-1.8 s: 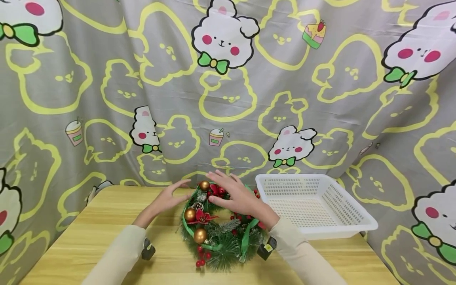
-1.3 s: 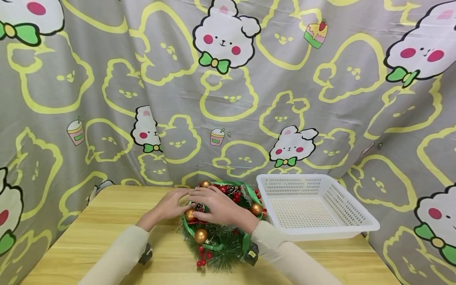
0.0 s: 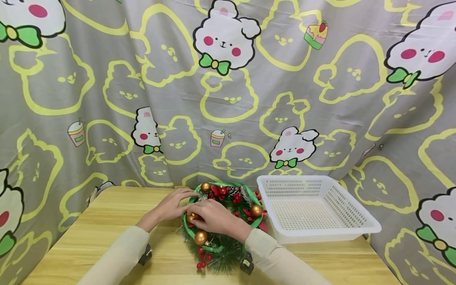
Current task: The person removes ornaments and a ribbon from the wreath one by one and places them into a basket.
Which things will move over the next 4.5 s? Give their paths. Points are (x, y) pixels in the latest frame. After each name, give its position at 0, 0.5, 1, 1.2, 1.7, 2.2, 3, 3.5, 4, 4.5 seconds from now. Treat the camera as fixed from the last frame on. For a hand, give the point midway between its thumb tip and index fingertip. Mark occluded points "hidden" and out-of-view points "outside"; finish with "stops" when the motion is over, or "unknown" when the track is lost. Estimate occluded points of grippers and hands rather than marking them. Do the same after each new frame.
gold ball ornament: (192, 217) (192, 217) (194, 212) (201, 197) (224, 170) (256, 157) (274, 166) (277, 179) (276, 187) (275, 193)
right hand: (189, 221) (188, 219) (191, 214) (197, 202) (222, 173) (255, 159) (273, 167) (276, 178) (275, 187) (275, 192)

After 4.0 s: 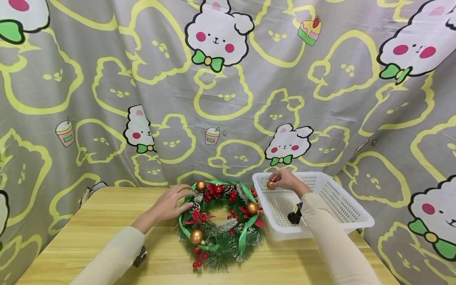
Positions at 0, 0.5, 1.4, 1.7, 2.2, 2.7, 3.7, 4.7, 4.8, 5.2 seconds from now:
gold ball ornament: (271, 184) (270, 190) (267, 195) (267, 197) (267, 201) stops
right hand: (270, 185) (270, 189) (267, 196) (266, 196) (265, 195) (266, 192) (254, 166) (203, 178) (201, 180) (197, 185)

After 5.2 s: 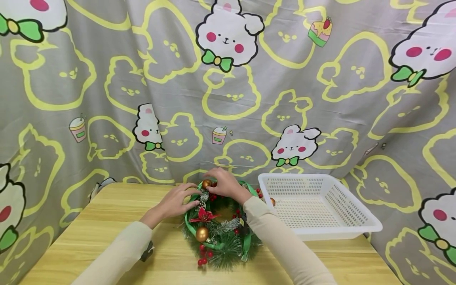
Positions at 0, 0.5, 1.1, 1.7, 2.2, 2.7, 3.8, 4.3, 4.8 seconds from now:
gold ball ornament: (207, 184) (207, 185) (207, 185) (207, 184) (207, 186) (214, 191) (265, 175) (282, 181) (285, 185)
right hand: (204, 184) (204, 185) (204, 186) (204, 186) (205, 187) (213, 191) (263, 176) (282, 182) (284, 185)

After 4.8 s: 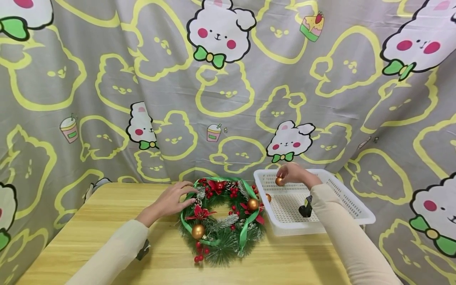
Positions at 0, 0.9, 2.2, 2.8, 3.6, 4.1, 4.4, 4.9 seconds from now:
gold ball ornament: (280, 181) (277, 188) (273, 195) stops
right hand: (279, 181) (277, 189) (275, 196) (274, 195) (273, 184) (262, 179) (254, 182) (250, 195)

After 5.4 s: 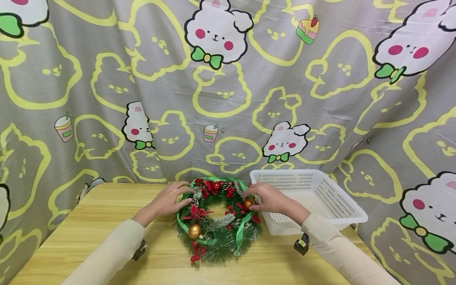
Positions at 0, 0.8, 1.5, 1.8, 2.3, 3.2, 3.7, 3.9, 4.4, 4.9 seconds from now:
gold ball ornament: (249, 203) (249, 204) (248, 204) (248, 203) (255, 188) (277, 169) (286, 170) (286, 172) (286, 179) (284, 185)
right hand: (246, 205) (246, 207) (246, 208) (246, 206) (254, 191) (276, 170) (285, 171) (286, 172) (286, 179) (285, 186)

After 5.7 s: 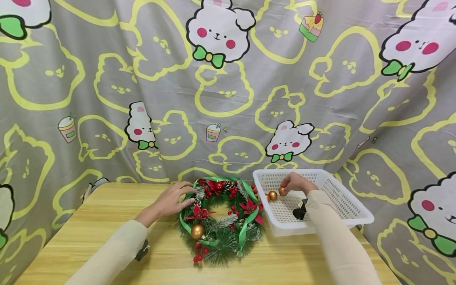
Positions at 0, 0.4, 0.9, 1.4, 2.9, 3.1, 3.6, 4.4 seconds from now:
right hand: (285, 192) (284, 195) (283, 195) (282, 196) (282, 193) (283, 192) (277, 181) (229, 176)

